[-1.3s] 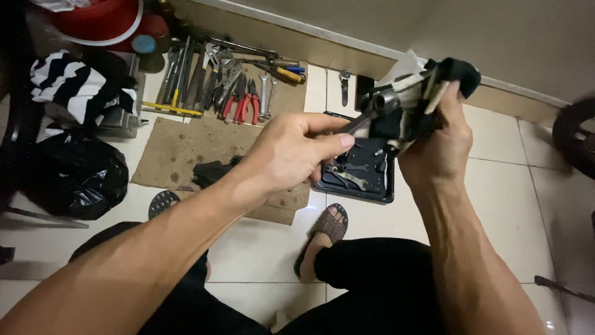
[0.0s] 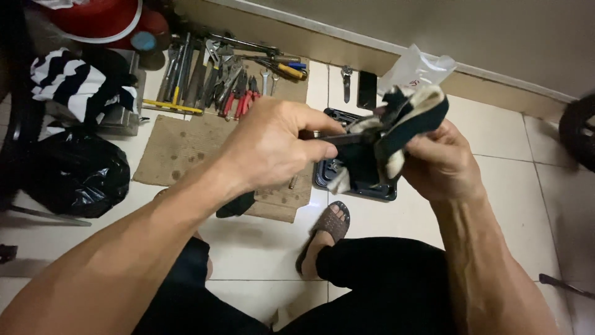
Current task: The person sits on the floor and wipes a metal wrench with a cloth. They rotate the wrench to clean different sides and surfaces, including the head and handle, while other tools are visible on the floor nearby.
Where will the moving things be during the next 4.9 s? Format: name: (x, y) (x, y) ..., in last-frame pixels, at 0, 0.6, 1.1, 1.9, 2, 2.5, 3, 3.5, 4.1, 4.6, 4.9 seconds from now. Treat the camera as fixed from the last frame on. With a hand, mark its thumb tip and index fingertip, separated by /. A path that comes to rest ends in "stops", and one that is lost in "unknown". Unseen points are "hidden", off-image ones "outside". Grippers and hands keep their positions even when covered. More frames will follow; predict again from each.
metal socket wrench: (330, 140) (328, 148) (336, 151) (307, 97) (314, 118) (301, 98) (324, 124) (318, 143) (332, 145) (343, 146) (340, 137)
dark and cream striped cloth: (390, 130) (384, 148) (395, 128) (364, 143) (347, 152) (348, 162) (392, 115) (367, 138) (356, 149) (411, 114) (396, 123)
left hand: (326, 146)/(341, 134) (319, 154)/(330, 140) (343, 168)/(349, 154) (318, 100)/(312, 89) (309, 104)/(303, 95) (311, 76)/(320, 80) (338, 127)/(347, 127) (325, 153)/(333, 162) (314, 158)/(316, 177) (345, 144)/(355, 135) (336, 152)/(344, 138)
right hand: (399, 138)/(389, 122) (368, 169)/(376, 134) (371, 166)/(377, 137) (349, 152)/(367, 124) (341, 159)/(356, 133) (337, 170)/(338, 148) (400, 114)/(384, 96) (350, 143)/(357, 116) (347, 173)/(346, 126) (417, 122)/(410, 81) (380, 135)/(374, 95)

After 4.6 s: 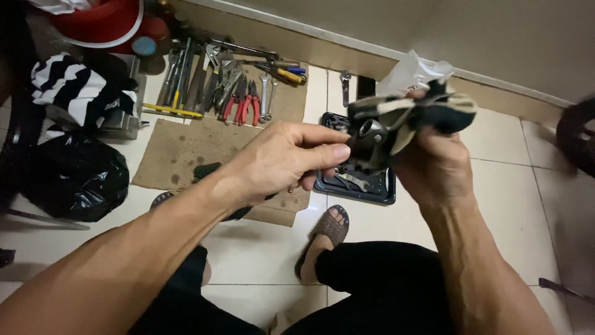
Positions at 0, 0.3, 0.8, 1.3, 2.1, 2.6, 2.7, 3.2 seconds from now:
metal socket wrench: (342, 151) (339, 142) (340, 140) (333, 143) (316, 160) (305, 170) (304, 172) (276, 143)
dark and cream striped cloth: (409, 119) (394, 128) (418, 109) (377, 128) (368, 147) (379, 126) (365, 139) (386, 138)
left hand: (344, 149)/(354, 140) (335, 156)/(343, 142) (343, 149)/(342, 134) (336, 151)/(341, 147) (330, 162)/(330, 156) (333, 155)/(325, 150) (335, 159)/(330, 154) (295, 134)/(294, 138)
right hand: (415, 127)/(408, 87) (378, 140)/(372, 101) (431, 94)/(402, 102) (361, 120)/(361, 127) (344, 157)/(348, 136) (358, 145)/(366, 106) (351, 149)/(354, 113) (373, 139)/(367, 103)

